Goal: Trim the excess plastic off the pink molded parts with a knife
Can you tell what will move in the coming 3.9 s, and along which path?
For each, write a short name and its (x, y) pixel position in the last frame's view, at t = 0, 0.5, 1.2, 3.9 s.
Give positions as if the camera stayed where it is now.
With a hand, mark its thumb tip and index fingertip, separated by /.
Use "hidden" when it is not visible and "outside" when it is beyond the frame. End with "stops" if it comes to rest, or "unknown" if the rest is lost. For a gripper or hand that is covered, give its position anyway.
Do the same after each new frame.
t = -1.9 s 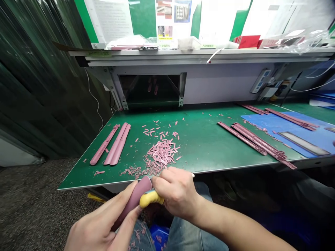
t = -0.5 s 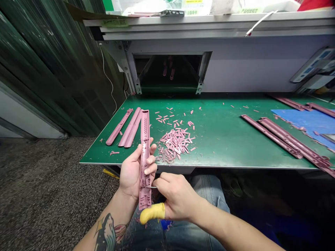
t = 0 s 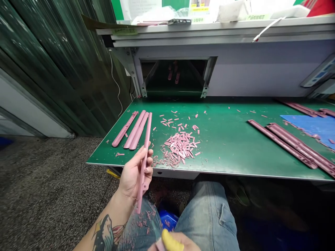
small trimming knife: (160, 245) (168, 193) (250, 150) (193, 160)
long pink molded part: (144, 160) (158, 162) (234, 137) (252, 135)
long pink molded part: (125, 129) (125, 129) (129, 116) (139, 168)
left hand: (147, 150)/(150, 142) (167, 151)/(165, 142) (137, 115)/(136, 114) (145, 173)/(142, 155)
right hand: (161, 235)/(148, 243) (170, 201)/(165, 190) (242, 153)/(244, 158) (189, 165)/(178, 150)

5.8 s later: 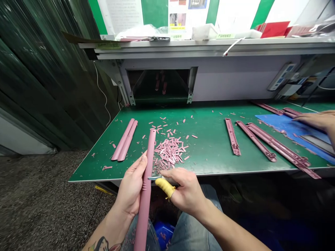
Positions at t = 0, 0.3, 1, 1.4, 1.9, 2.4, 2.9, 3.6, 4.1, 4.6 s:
small trimming knife: (159, 178) (170, 154) (166, 159) (160, 169) (158, 200) (167, 156) (164, 156) (166, 159) (165, 161) (169, 244)
long pink molded part: (146, 188) (147, 189) (150, 192) (148, 198) (137, 179) (152, 184) (152, 187) (151, 187) (151, 188) (120, 201)
right hand: (158, 184)/(159, 175) (169, 158)/(170, 152) (153, 167)/(166, 160) (153, 176)/(165, 174) (154, 216)/(150, 210) (156, 156)/(164, 167) (159, 160)/(163, 175) (157, 163)/(164, 172) (161, 162)/(167, 173) outside/(163, 246)

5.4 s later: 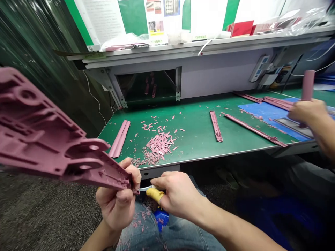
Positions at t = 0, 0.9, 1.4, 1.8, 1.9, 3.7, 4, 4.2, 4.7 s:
small trimming knife: (151, 188) (170, 188) (172, 179) (173, 172) (173, 170) (152, 159) (148, 163) (151, 160) (150, 167)
long pink molded part: (73, 152) (128, 173) (128, 164) (131, 161) (136, 165) (129, 172) (130, 172) (130, 172) (127, 164)
left hand: (125, 191)/(127, 162) (95, 145)/(108, 146) (109, 143)/(116, 148) (109, 148)/(116, 147) (120, 159)/(118, 146) (127, 184)/(134, 161) unknown
right hand: (151, 192)/(161, 197) (154, 206)/(152, 199) unknown

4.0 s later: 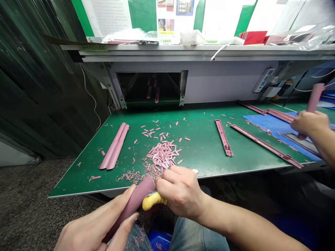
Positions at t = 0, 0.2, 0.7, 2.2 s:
small trimming knife: (157, 191) (160, 186) (157, 195) outside
long pink molded part: (131, 205) (131, 204) (125, 186) (125, 177)
right hand: (156, 186)/(164, 191) (149, 189)/(154, 189) (147, 213)/(149, 199) outside

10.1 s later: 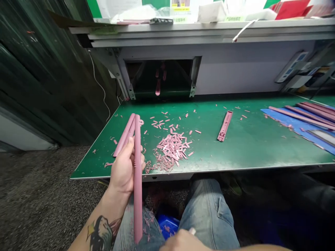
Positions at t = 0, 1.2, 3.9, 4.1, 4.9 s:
small trimming knife: (191, 232) outside (188, 181) (179, 175) (171, 192)
long pink molded part: (138, 178) (140, 180) (121, 174) (120, 185) (106, 181)
left hand: (137, 140)/(143, 140) (143, 144)/(144, 136) (147, 193)/(151, 173) (145, 194)/(157, 176) (137, 195)/(159, 184)
right hand: outside outside (170, 194)/(169, 198) (181, 187)/(177, 188) (169, 188)/(178, 195)

